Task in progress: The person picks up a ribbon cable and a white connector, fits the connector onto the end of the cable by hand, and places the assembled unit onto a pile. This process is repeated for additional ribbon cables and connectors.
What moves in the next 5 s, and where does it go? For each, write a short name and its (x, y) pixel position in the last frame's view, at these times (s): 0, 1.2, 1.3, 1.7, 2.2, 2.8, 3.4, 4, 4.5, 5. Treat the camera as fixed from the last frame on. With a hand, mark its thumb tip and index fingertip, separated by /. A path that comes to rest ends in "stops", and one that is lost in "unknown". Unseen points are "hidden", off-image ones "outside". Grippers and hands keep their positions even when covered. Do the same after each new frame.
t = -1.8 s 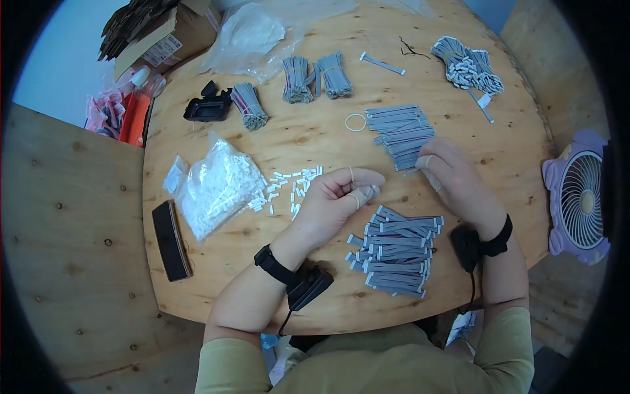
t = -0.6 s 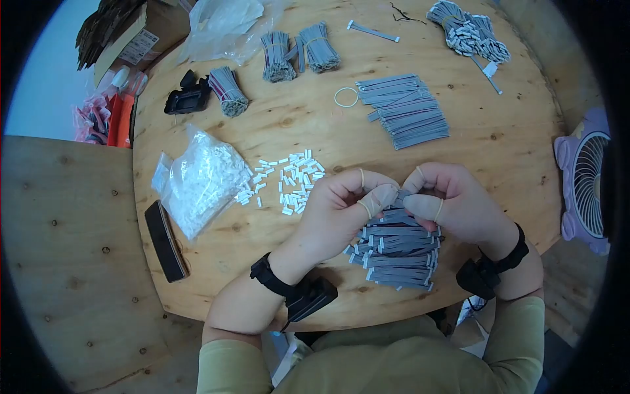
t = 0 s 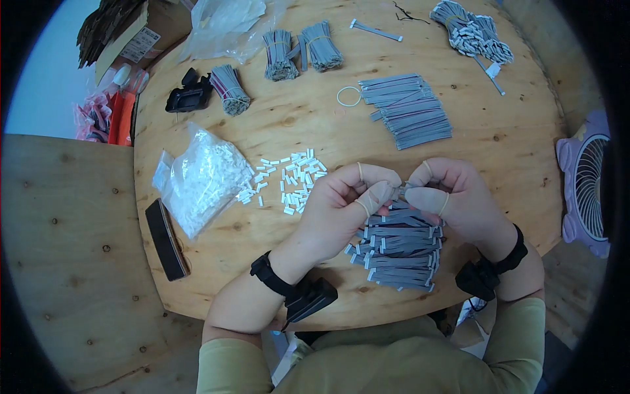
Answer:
left hand: (387, 190)/(394, 178) (384, 193)/(392, 181) (383, 193)/(392, 181) (384, 197)/(394, 183) (384, 199)/(394, 183) (386, 202)/(396, 189) stops

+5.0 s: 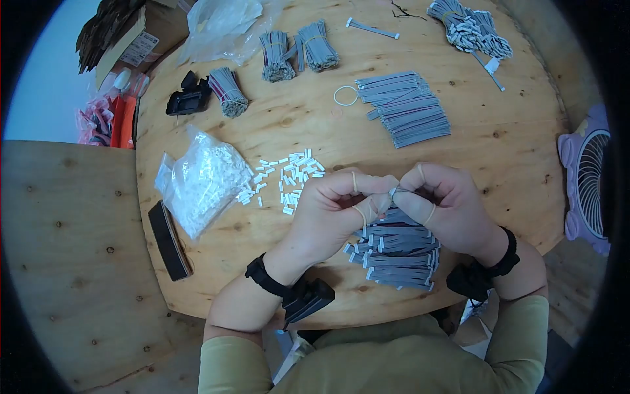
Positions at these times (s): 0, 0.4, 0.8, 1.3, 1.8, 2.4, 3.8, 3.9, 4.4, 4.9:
gray ribbon cable: (399, 191) (399, 186) (399, 191) (399, 197) (401, 197) (401, 196) (404, 194) (403, 194) (402, 195) (398, 176)
small white connector: (392, 193) (390, 186) (391, 189) (394, 192) (396, 191) (397, 190) (398, 191) (397, 191) (397, 194) (377, 180)
left hand: (385, 203)/(391, 186) (384, 195)/(389, 182) (385, 198)/(390, 183) (384, 200)/(396, 184) (386, 201)/(398, 185) (386, 201)/(397, 182) (389, 205)/(397, 184) (388, 204)/(396, 184) (388, 205)/(395, 186) (373, 178)/(375, 173)
right hand: (401, 202)/(400, 201) (408, 194)/(405, 189) (408, 192)/(408, 193) (410, 199)/(414, 199) (413, 197)/(417, 197) (414, 197)/(417, 196) (414, 199)/(419, 196) (414, 199)/(418, 197) (411, 199)/(414, 199) (423, 179)/(423, 174)

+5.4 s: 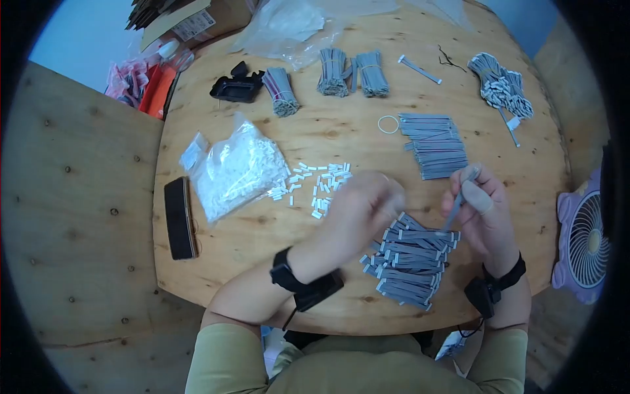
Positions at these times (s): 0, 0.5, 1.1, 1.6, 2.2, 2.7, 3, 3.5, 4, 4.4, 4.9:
gray ribbon cable: (459, 202) (456, 198) (443, 192) (435, 202) (435, 209) (430, 217) (432, 210) (428, 219) (431, 215) stops
small white connector: (444, 231) (456, 222) hidden hidden hidden hidden hidden hidden hidden hidden hidden
small white connector: hidden hidden hidden (394, 199) (408, 210) (418, 218) (412, 212) (424, 216) hidden hidden hidden
left hand: (398, 204)/(393, 198) (347, 190)/(346, 186) (359, 185)/(353, 183) (392, 202)/(396, 196) (406, 199)/(410, 193) (415, 220)/(422, 214) (411, 209)/(415, 201) (419, 218)/(420, 214) (414, 213)/(418, 211) stops
right hand: (467, 184)/(464, 179) (455, 188)/(453, 182) (444, 201)/(446, 198) (441, 212)/(439, 204) (439, 217)/(435, 214) (434, 226)/(431, 220) (439, 221)/(433, 215) (434, 226)/(430, 224) (433, 224)/(428, 219) stops

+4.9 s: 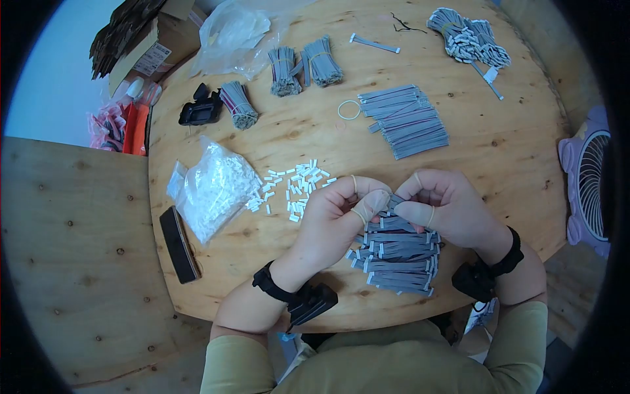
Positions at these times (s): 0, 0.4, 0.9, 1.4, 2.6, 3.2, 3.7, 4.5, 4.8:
small white connector: hidden hidden (392, 195) (395, 201) (394, 209) (394, 205) (395, 205) (389, 201) (389, 204)
left hand: (379, 197)/(386, 193) (380, 195)/(385, 193) (383, 202)/(387, 196) (379, 196)/(389, 191) (386, 217)/(392, 201) (386, 214)/(391, 197) stops
right hand: (403, 210)/(398, 208) (402, 205)/(398, 200) (401, 207)/(400, 207) (408, 203)/(407, 203) (406, 214)/(408, 216) (403, 212)/(405, 214) (406, 211)/(408, 215) (406, 205)/(403, 200) (405, 203)/(404, 203)

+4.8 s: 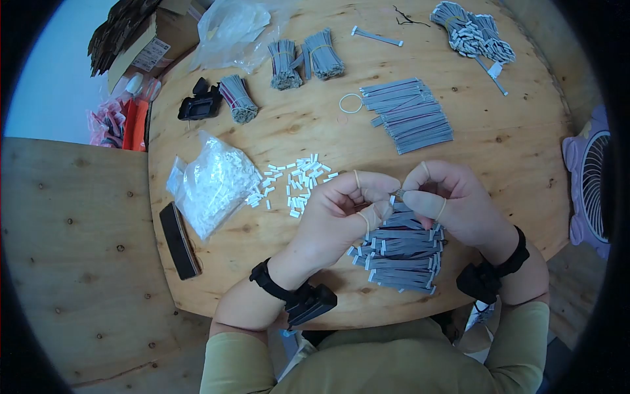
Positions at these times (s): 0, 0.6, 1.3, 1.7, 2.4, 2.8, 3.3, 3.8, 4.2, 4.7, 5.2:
gray ribbon cable: (399, 198) (401, 209) (403, 209) (402, 207) (405, 207) (403, 204) (401, 206) (404, 203) (413, 210) (410, 226) hidden
bunch of gray ribbon cables: (419, 130) (419, 130) (419, 130) (419, 130) (419, 130) (419, 130) (419, 130) (419, 130) (419, 130) (410, 137) (411, 142)
left hand: (390, 207)/(393, 187) (390, 210)/(398, 195) (389, 212)/(398, 198) (388, 208)/(396, 197) (391, 210)/(397, 195) (388, 211)/(394, 195) (390, 214)/(396, 198) (392, 205)/(392, 200) (383, 206)/(377, 197) (378, 212)/(366, 213) (318, 232)/(281, 193)
right hand: (408, 200)/(407, 200) (412, 209)/(416, 211) (415, 210)/(418, 212) (416, 209)/(419, 212) (415, 207)/(420, 211) (411, 208)/(417, 210) (410, 210)/(413, 210) (411, 211)/(413, 209) (429, 175)/(430, 168) (422, 156)/(420, 144) (424, 160)/(417, 132)

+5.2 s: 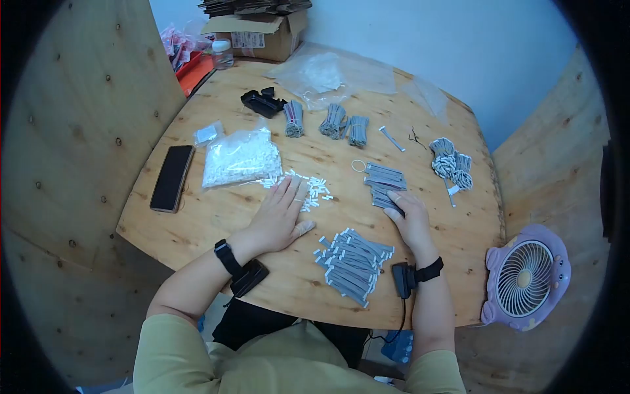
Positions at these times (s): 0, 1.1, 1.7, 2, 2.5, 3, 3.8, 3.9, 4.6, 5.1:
bunch of gray ribbon cables: (388, 197) (382, 208) (379, 205) (380, 207) (382, 206) (383, 195) stops
gray ribbon cable: hidden hidden hidden hidden hidden (390, 212) (368, 223) stops
small white connector: hidden hidden hidden hidden hidden (345, 205) (363, 222) (361, 220) (365, 222) (366, 222)
left hand: (310, 222)/(305, 184) (333, 189)/(338, 176) (324, 206)/(324, 197) (318, 212)/(319, 201) (324, 196)/(322, 192) (341, 205)/(346, 203) (358, 224)/(364, 221) stops
right hand: (390, 212)/(392, 194) (399, 211)/(397, 202) (386, 216)/(390, 211) (388, 218)/(391, 213) (391, 227)/(390, 223) (389, 216)/(389, 213) (373, 227)/(373, 225) stops

